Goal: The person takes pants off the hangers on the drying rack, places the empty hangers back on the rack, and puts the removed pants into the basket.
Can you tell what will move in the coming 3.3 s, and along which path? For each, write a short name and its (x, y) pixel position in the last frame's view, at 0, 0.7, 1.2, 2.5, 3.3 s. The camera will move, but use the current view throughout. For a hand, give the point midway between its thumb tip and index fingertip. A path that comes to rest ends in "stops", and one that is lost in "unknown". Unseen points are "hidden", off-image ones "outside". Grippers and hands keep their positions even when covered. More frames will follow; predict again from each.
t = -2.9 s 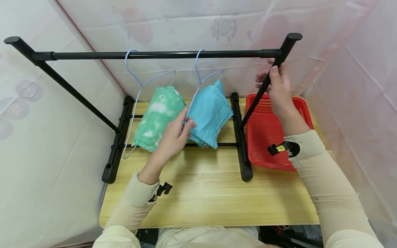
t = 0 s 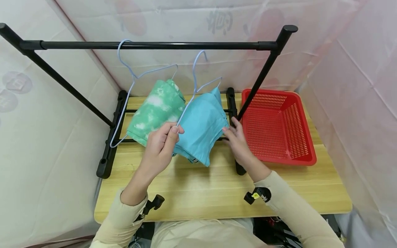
light blue folded pants: (202, 127) (205, 131) (208, 132) (215, 130) (214, 131)
light blue wire hanger: (195, 97) (201, 100) (200, 100) (201, 104) (194, 100)
left hand: (181, 132) (185, 134) (186, 133) (190, 133) (187, 127)
right hand: (232, 121) (217, 128) (222, 125) (226, 118) (223, 125)

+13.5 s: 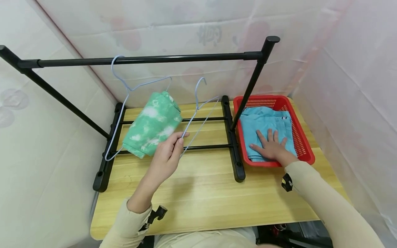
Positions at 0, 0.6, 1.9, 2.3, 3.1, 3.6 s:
right hand: (259, 138) (251, 141) (253, 129) (251, 115) (247, 81) (247, 87)

